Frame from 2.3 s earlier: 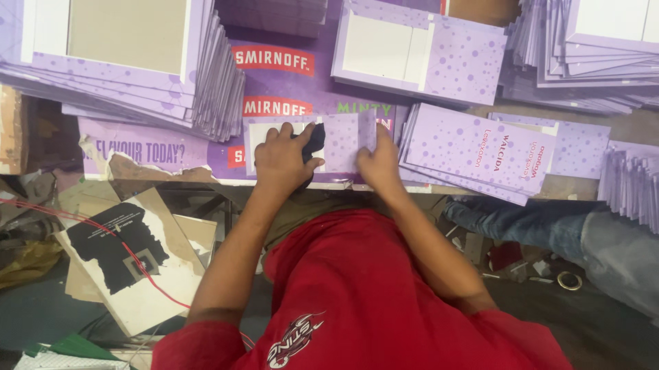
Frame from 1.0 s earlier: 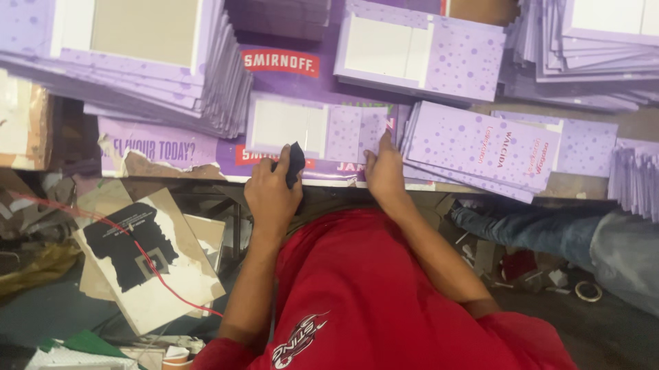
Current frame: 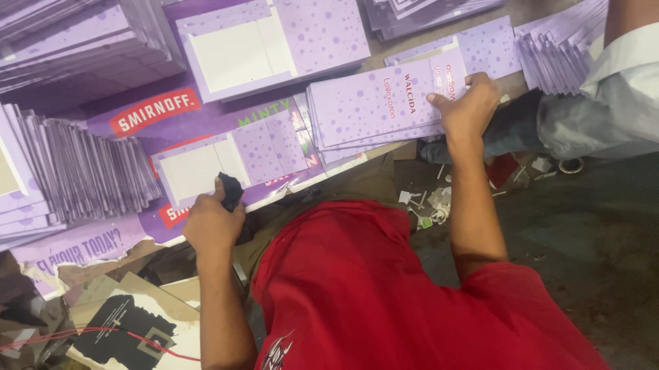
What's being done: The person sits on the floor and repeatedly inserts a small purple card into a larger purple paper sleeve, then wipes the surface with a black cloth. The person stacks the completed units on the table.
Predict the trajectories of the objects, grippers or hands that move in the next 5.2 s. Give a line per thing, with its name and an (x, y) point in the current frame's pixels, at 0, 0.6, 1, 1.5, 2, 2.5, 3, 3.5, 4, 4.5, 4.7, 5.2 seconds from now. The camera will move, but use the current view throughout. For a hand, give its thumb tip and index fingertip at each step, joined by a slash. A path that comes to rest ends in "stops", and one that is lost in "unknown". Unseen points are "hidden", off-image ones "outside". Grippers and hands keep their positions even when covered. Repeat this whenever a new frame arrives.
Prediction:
black cloth: (231, 191) (157, 272) (248, 159) (146, 136) (252, 220) (179, 231) (235, 146) (255, 157) (286, 177) (255, 226) (238, 192) (222, 204)
purple dotted cover with grey panel: (389, 102) (297, 153) (225, 156) (241, 152) (230, 165) (226, 158) (214, 154) (225, 168) (228, 171) (229, 169) (221, 160) (214, 161)
left hand: (242, 205)/(219, 179) (168, 260)/(138, 268) (281, 165)/(266, 141) (178, 133)/(161, 118) (225, 221)/(236, 204) (189, 222)/(171, 219) (266, 153)/(253, 134) (262, 170)/(251, 150) (275, 186)/(282, 172) (256, 230)/(247, 208) (255, 201)/(227, 170) (259, 197)/(230, 166)
right hand: (433, 97)/(465, 84) (368, 153)/(367, 130) (294, 151)/(280, 149) (297, 151)/(281, 153) (310, 173)/(283, 164) (293, 167)/(289, 158) (281, 132)/(272, 114) (285, 165)/(291, 136) (297, 174)/(282, 161) (287, 168)/(287, 149) (276, 160)/(283, 140) (247, 166)/(248, 147)

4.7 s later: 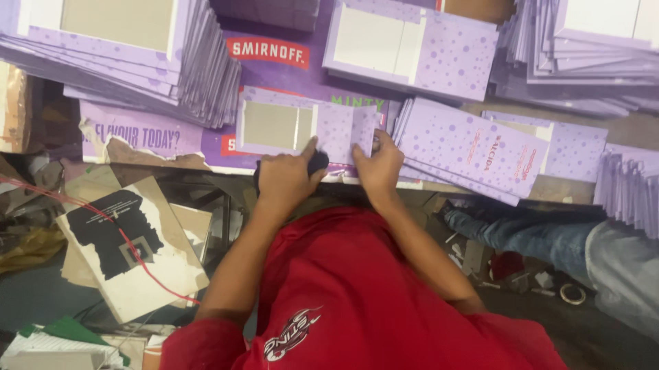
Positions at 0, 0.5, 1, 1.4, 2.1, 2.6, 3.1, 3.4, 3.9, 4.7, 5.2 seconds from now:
black cloth: (314, 163) (290, 167) (308, 168) (270, 180) (281, 181) (284, 186) (283, 186) (286, 184) (285, 185) (270, 174) (267, 181)
purple dotted cover with grey panel: (309, 127) (305, 126) (322, 138) (319, 136) (318, 136) (315, 135) (323, 138) (322, 138) (306, 138) (301, 136) (315, 135)
left hand: (324, 179)/(314, 140) (326, 177)/(316, 137) (327, 176)/(313, 169) (289, 163)/(265, 172) (291, 165)/(266, 172) (290, 165)/(264, 169) (289, 166)/(263, 169) (288, 163)/(263, 167) (291, 169)/(268, 163) (320, 179)/(318, 149) (315, 171)/(311, 139)
right hand: (357, 152)/(371, 138) (338, 145)/(347, 129) (374, 152)/(383, 129) (358, 148)/(373, 114) (330, 117)/(332, 114) (331, 155)/(333, 114) (339, 179)/(350, 104) (343, 174)/(348, 107) (334, 138)/(334, 107) (316, 163)/(327, 132) (370, 161)/(381, 144)

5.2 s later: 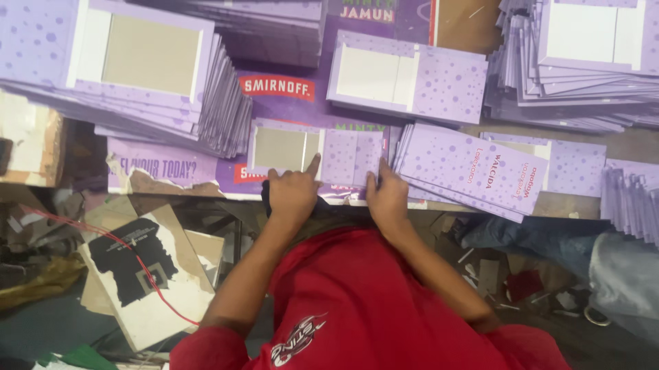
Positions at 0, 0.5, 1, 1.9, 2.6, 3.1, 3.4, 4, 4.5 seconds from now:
black cloth: (274, 195) (285, 197) (360, 181) (375, 164) (359, 198) (302, 203) (308, 194) (296, 200) (290, 184)
purple dotted cover with white panel: (474, 170) (478, 171) (470, 174) (315, 153) (315, 155) (317, 148) (317, 149) (315, 148) (313, 141)
left hand: (320, 185)/(315, 155) (334, 184)/(326, 157) (413, 197)/(424, 158) (374, 174)/(373, 161) (353, 181)/(348, 190) (272, 183)/(298, 182) (291, 171)/(297, 172) (285, 181)/(287, 181) (268, 167)/(262, 157)
right hand: (371, 175)/(381, 159) (497, 173)/(529, 172) (515, 187)/(545, 188) (370, 173)/(354, 169) (373, 170)/(358, 168) (372, 176)/(365, 171) (363, 162)/(385, 151) (387, 163)/(385, 158) (360, 156)/(356, 158)

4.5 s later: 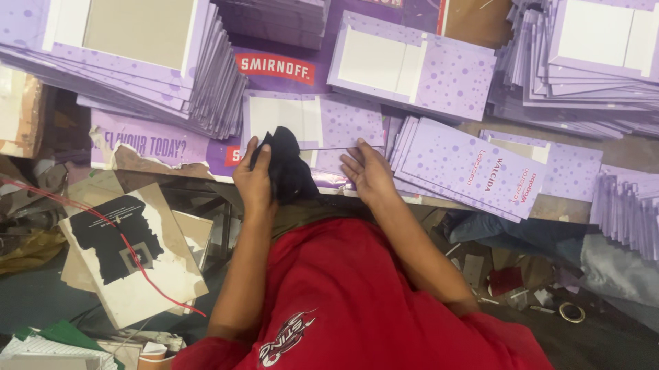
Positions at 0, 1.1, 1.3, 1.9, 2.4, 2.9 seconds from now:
black cloth: (287, 166) (317, 139) (331, 136) (359, 130) (315, 177) (313, 170)
purple dotted cover with white panel: (314, 122) (310, 134) (313, 135) (314, 131) (315, 143) (313, 140)
left hand: (266, 147)/(259, 135) (340, 138)/(327, 119) (365, 148)/(357, 140) (362, 145)/(354, 136) (329, 178)/(330, 146) (324, 176)/(325, 143)
right hand: (362, 142)/(357, 144) (368, 171)/(361, 155) (374, 166)/(361, 154) (368, 166)/(357, 156) (359, 167)/(369, 160) (349, 155)/(358, 140)

